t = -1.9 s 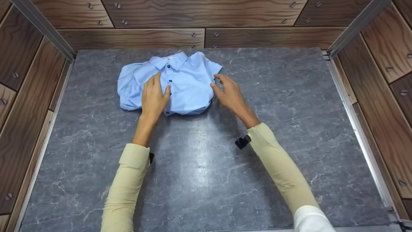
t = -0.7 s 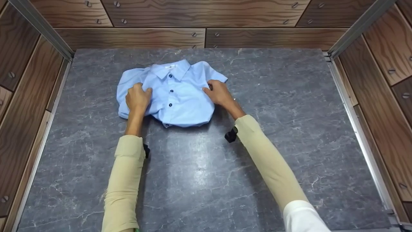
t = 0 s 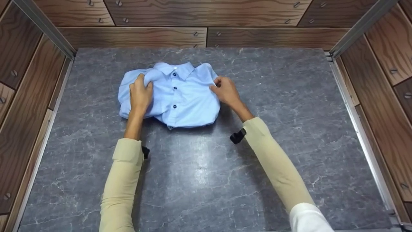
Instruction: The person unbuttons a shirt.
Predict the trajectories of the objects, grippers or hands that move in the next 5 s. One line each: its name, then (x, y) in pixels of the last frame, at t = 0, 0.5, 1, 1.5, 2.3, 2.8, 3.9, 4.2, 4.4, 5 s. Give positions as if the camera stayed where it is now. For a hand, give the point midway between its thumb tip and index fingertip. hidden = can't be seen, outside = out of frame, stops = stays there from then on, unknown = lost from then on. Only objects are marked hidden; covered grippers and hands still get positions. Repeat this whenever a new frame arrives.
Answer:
light blue button-up shirt: (174, 97) (180, 99) (185, 98) (195, 99) (214, 106) (217, 108) (210, 109) stops
left hand: (158, 85) (163, 81) (165, 83) (167, 86) (172, 97) (178, 85) (186, 69) (185, 65) (186, 66) (187, 77)
right hand: (219, 91) (228, 88) (237, 88) (251, 94) (290, 105) (292, 95) (251, 69) (248, 67) (247, 69) (243, 78)

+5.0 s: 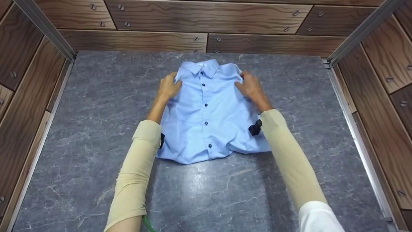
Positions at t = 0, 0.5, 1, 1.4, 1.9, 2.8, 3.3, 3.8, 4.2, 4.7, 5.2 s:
left hand: (187, 81) (179, 89) (174, 93) (166, 87) (164, 93) (161, 103) (166, 122) (168, 132) (168, 143) (169, 124) (164, 150)
right hand: (243, 84) (241, 86) (244, 94) (247, 96) (253, 92) (261, 96) (263, 124) (264, 141) (265, 137) (259, 133) (263, 154)

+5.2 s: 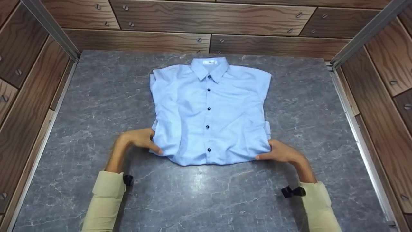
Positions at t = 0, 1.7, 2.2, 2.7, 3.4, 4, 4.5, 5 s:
light blue button-up shirt: (209, 114) (215, 130) (214, 137) (213, 143) stops
left hand: (165, 149) (167, 131) (168, 150) (159, 184) (163, 146) (187, 102) (188, 103) (188, 98)

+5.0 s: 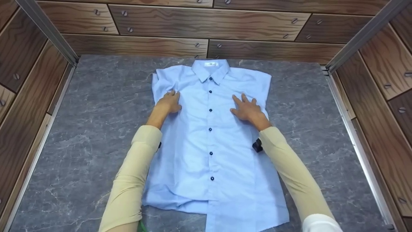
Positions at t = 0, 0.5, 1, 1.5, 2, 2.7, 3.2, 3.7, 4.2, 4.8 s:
left hand: (186, 103) (189, 102) (193, 97) (198, 95) (200, 97) (208, 88) (215, 87) (213, 94) (214, 94) (216, 91)
right hand: (238, 106) (236, 104) (225, 93) (220, 85) (219, 81) (221, 85) (219, 87) (219, 90) (218, 93) (219, 94)

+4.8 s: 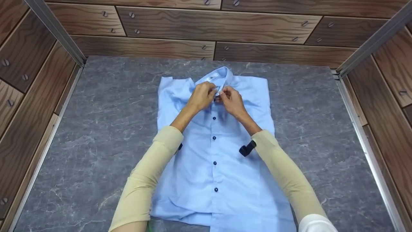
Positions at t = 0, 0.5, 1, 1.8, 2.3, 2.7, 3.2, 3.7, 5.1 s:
left hand: (222, 94) (223, 92) (216, 93) (223, 101) (222, 103) (223, 102) (225, 101) (225, 100) (220, 105)
right hand: (226, 97) (231, 95) (243, 95) (226, 104) (226, 105) (227, 104) (229, 103) (228, 101) (246, 99)

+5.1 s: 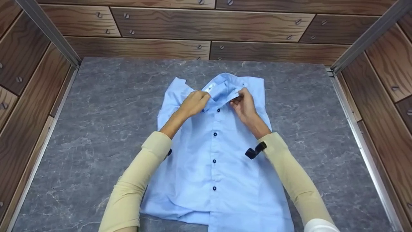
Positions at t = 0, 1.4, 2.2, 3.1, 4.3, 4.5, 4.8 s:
left hand: (216, 103) (220, 112) (221, 112) (225, 109) (224, 113) (226, 121) (224, 120)
right hand: (242, 97) (225, 114) (228, 116) (227, 109) (248, 106) (247, 105) (233, 115)

